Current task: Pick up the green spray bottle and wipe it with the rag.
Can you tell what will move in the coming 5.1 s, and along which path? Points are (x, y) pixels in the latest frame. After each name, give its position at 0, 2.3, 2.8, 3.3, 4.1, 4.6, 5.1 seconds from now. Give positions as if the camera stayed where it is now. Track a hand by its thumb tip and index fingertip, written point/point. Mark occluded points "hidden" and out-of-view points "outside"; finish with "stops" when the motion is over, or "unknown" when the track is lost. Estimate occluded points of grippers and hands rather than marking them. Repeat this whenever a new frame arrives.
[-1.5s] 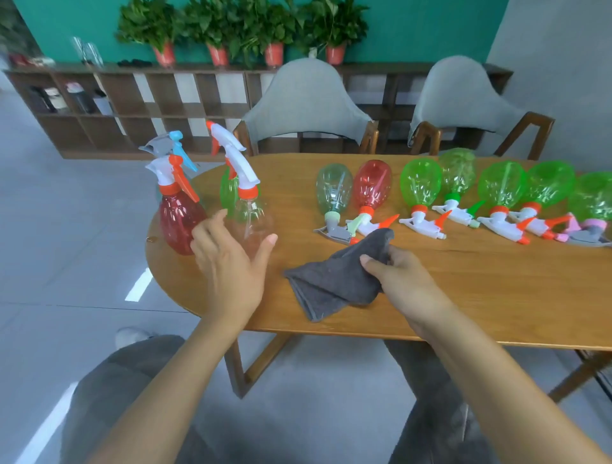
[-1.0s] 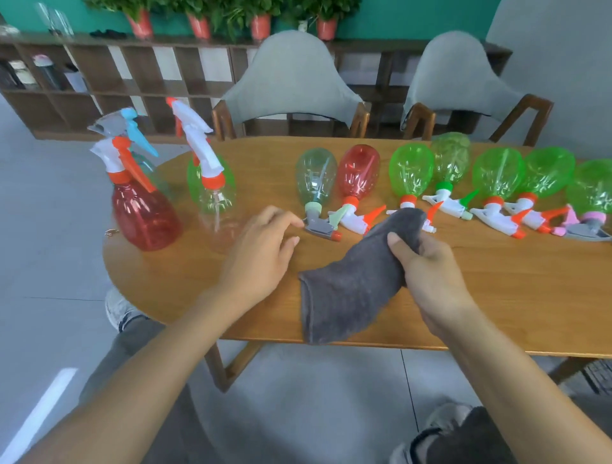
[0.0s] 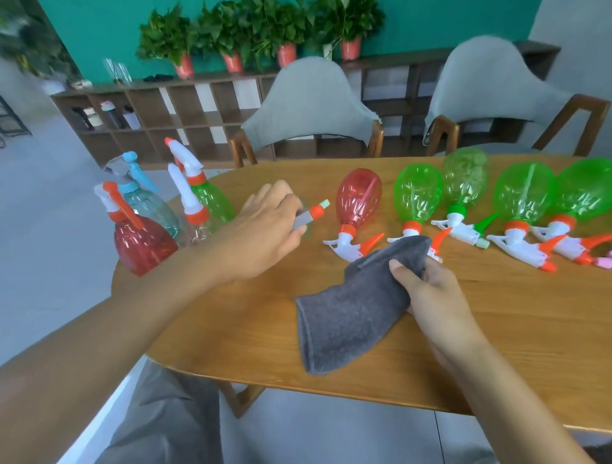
gray-green spray bottle with gray head: (282, 218) (285, 263) (287, 260) (289, 257) (293, 257) stops
dark gray rag: (356, 306) (311, 311) (316, 319) (320, 323) (332, 321) (325, 316) (327, 315)
left hand: (304, 225)/(293, 223) (271, 186)/(289, 217) unknown
right hand: (395, 263)/(382, 260) (316, 246)/(311, 246) (318, 257)/(317, 252) (326, 289)/(325, 275) (338, 265)/(350, 232) (327, 267)/(324, 246) (321, 251)/(326, 241)

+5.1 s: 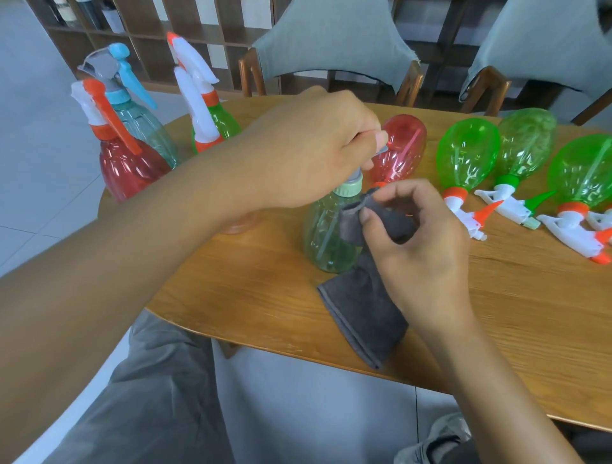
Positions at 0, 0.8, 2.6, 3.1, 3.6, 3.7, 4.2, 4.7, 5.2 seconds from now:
dark gray rag: (366, 287) (375, 294) hidden hidden hidden (380, 284) (374, 278) (364, 272) (372, 291)
left hand: (381, 122)/(363, 158) (390, 152)/(346, 164) unknown
right hand: (367, 211)/(378, 200) (386, 236)/(404, 205) unknown

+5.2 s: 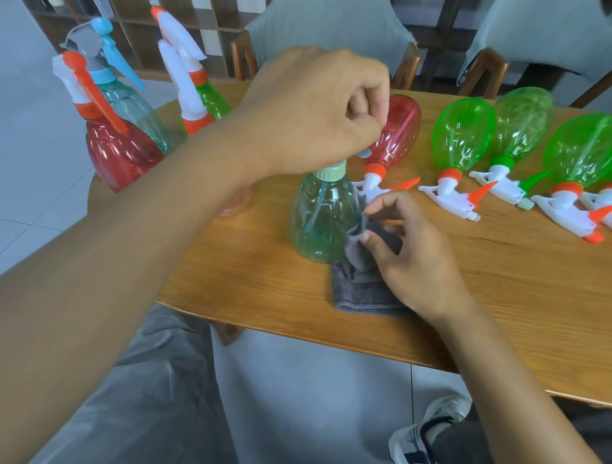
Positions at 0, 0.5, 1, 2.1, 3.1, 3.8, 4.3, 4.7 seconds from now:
gray-green spray bottle with gray head: (325, 207) (318, 207) (313, 208) (316, 202) stops
dark gray rag: (364, 271) (361, 264) (358, 259) (355, 271) (347, 239) (346, 263) (352, 234) (347, 234)
left hand: (363, 112)/(379, 117) (333, 114)/(365, 113) (325, 114)/(361, 90) (357, 109)/(364, 73) (386, 87)/(370, 113) (388, 100)/(349, 119) (393, 87)/(348, 138) (411, 78)/(353, 139)
right hand: (360, 235)/(367, 216) (367, 227)/(374, 206) (353, 202)/(365, 173) (342, 244)/(358, 208) (353, 188)/(352, 185) (344, 253)/(360, 208) (359, 187)/(398, 174) (355, 204)/(394, 199)

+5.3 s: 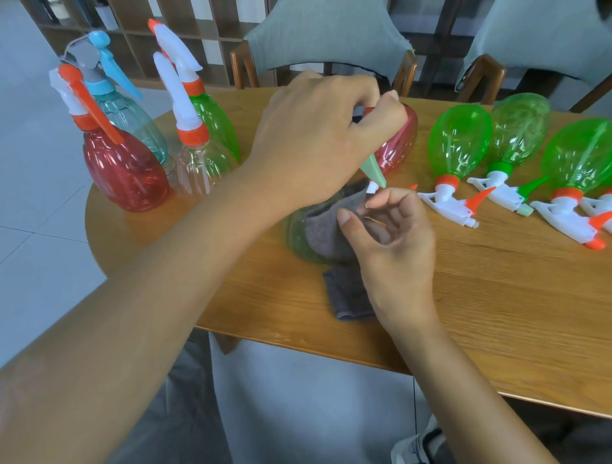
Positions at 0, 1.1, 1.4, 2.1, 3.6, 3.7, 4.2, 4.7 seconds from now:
gray-green spray bottle with gray head: (316, 210) (314, 220) (313, 222) (321, 218) (394, 174) (398, 173) (364, 140) (367, 150)
dark gray rag: (342, 251) (340, 259) (343, 254) (351, 277) (381, 288) (383, 285) (363, 277) (369, 288)
right hand: (343, 213)/(370, 206) (352, 228)/(372, 213) (346, 205)/(361, 195) (345, 254)/(371, 223) (443, 187)/(375, 191) (433, 196)/(377, 202) (398, 205)/(367, 213) (378, 227)/(383, 223)

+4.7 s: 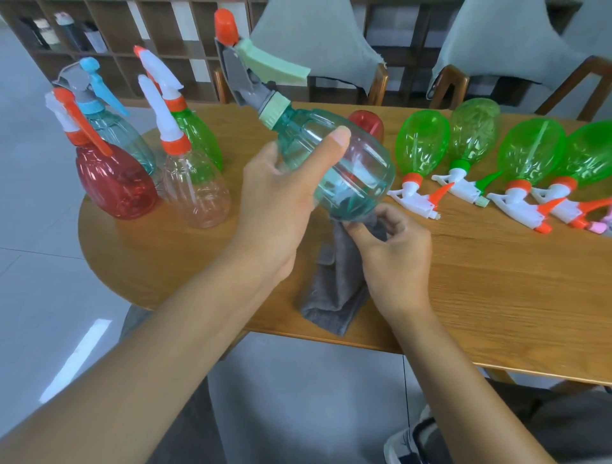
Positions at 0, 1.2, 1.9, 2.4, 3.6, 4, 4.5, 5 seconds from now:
gray-green spray bottle with gray head: (323, 151) (315, 158) (300, 172) (293, 193) (319, 213) (322, 215) (317, 224) (324, 238)
dark gray rag: (339, 276) (346, 276) (358, 274) (361, 270) (357, 285) (359, 288) (357, 298) (367, 319)
left hand: (340, 141)/(331, 137) (336, 153)/(325, 151) (335, 164)/(308, 155) (325, 202)/(289, 180) (335, 246)/(315, 194) (336, 251)/(315, 187) (323, 260)/(312, 196) (314, 258)/(316, 208)
right hand: (344, 220)/(348, 216) (353, 219)/(333, 207) (380, 206)/(387, 226) (365, 195)/(385, 222) (359, 212)/(351, 219) (356, 218)/(366, 208) (355, 229)/(364, 221) (369, 241)/(363, 216)

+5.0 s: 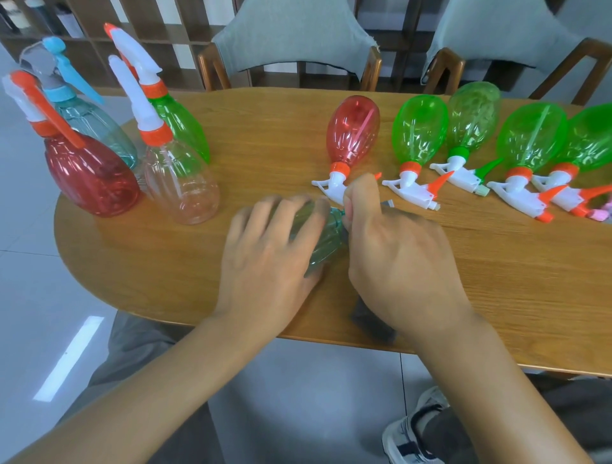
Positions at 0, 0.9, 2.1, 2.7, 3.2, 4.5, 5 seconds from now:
gray-green spray bottle with gray head: (320, 232) (299, 203) (319, 206) (322, 215) (322, 212) (328, 220) (323, 219)
dark gray rag: (368, 318) (375, 258) (369, 263) (385, 250) (371, 253) (371, 246) (362, 241)
left hand: (310, 254)/(311, 201) (323, 229)/(290, 181) (337, 242)/(318, 183) (338, 251)/(322, 188) (344, 236)/(311, 182) (336, 268)/(310, 187) (346, 274)/(314, 190)
right hand: (368, 235)/(362, 208) (374, 192)/(372, 186) (364, 209)/(360, 199) (394, 183)/(402, 181) (367, 201)/(372, 198) (375, 191)/(396, 206) (380, 200)/(378, 195)

